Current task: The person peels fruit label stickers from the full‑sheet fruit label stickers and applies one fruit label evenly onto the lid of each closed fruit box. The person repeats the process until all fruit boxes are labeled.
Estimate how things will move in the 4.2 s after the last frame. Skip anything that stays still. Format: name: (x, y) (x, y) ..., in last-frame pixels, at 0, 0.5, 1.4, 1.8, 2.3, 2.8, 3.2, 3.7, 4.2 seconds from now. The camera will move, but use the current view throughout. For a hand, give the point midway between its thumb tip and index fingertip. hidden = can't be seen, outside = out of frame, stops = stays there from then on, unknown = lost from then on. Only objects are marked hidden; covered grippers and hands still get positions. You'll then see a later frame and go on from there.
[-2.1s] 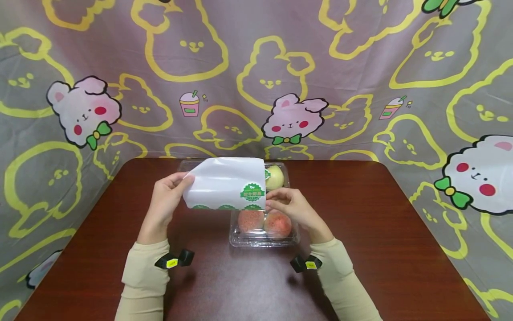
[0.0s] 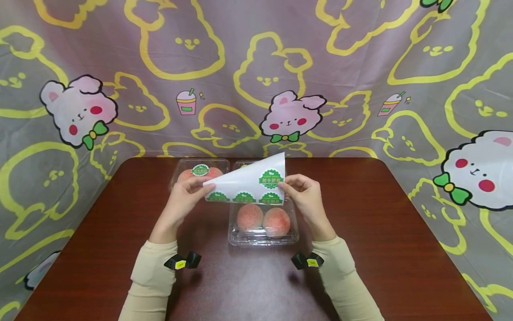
left hand: (212, 184) (215, 186) (217, 187) (220, 188) (221, 189) (223, 190) (222, 189) (220, 186) (216, 185)

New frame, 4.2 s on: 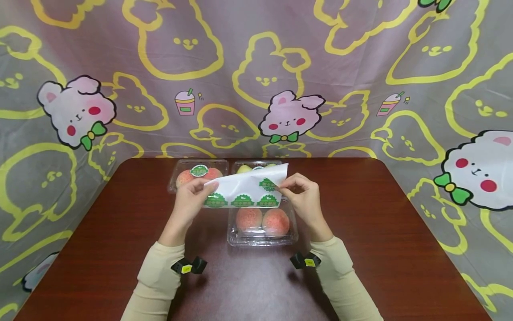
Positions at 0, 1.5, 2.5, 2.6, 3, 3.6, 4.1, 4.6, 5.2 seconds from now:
white label sticker sheet: (244, 188) (238, 192) (227, 187) (224, 187) (212, 194) (191, 199) (191, 205) (195, 214) (192, 220)
round green fruit label: (268, 185) (262, 193) (269, 185) stops
left hand: (215, 185) (209, 183) (196, 180) (194, 180) (182, 185) (161, 193) (164, 203) (166, 210) (163, 212)

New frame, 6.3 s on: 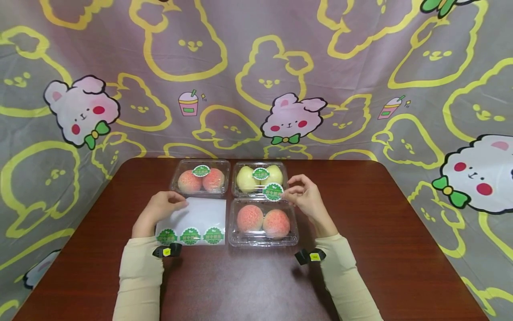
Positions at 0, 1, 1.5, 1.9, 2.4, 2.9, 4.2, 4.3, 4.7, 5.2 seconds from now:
round green fruit label: (273, 192) (272, 192) (269, 199) (266, 206) (262, 213) stops
left hand: (185, 205) (218, 209) (218, 208) (218, 209) (219, 208) (219, 209) (220, 210) stops
right hand: (285, 191) (280, 196) (279, 201) (275, 207) (271, 212) stops

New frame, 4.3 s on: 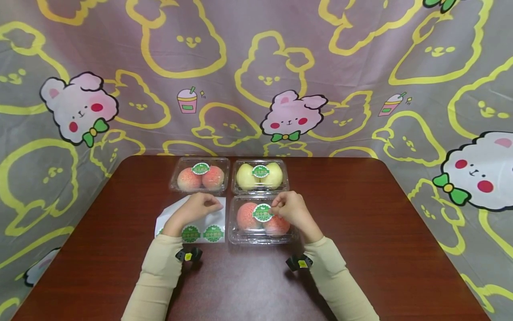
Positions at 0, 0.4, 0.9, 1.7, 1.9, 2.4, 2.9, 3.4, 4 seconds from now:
right hand: (272, 210) (272, 211) (270, 212) (259, 211) (256, 214) (253, 224) (260, 223) (261, 226) (267, 226)

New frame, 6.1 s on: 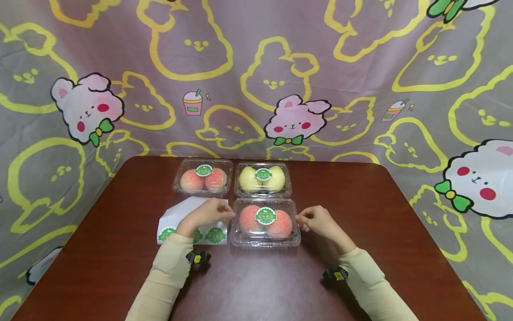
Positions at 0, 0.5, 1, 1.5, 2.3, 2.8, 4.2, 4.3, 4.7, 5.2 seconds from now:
round green fruit label: (265, 216) (268, 216) (275, 216) (285, 216) (301, 215) (307, 217) (321, 214) (322, 214) (323, 214) (327, 212)
clear plastic box of peaches: (265, 223) (268, 223) (275, 223) (285, 223) (300, 222) (306, 223) (320, 221) (321, 221) (322, 221) (326, 219)
left hand: (233, 217) (236, 218) (242, 219) (251, 219) (267, 219) (273, 223) (288, 222) (289, 223) (289, 229) (295, 227)
right hand: (297, 221) (299, 221) (305, 221) (314, 222) (331, 222) (338, 223) (352, 224) (353, 224) (355, 230) (360, 227)

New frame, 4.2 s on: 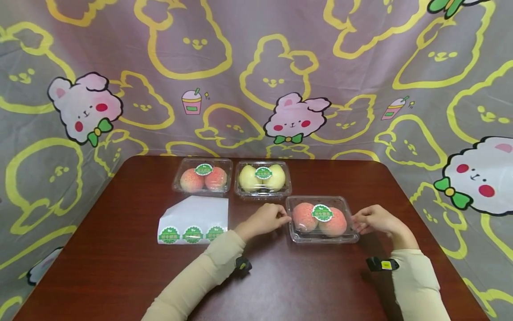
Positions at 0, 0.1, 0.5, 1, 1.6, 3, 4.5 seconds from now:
round green fruit label: (321, 213) (322, 213) (323, 213) (327, 211) (331, 206) (328, 194) (327, 183)
clear plastic box of peaches: (321, 220) (322, 220) (322, 220) (326, 218) (330, 213) (326, 200) (325, 190)
left hand: (288, 221) (289, 221) (290, 228) (296, 226) (301, 225) (303, 215) (305, 205)
right hand: (352, 222) (353, 223) (355, 228) (360, 226) (362, 225) (355, 211) (356, 201)

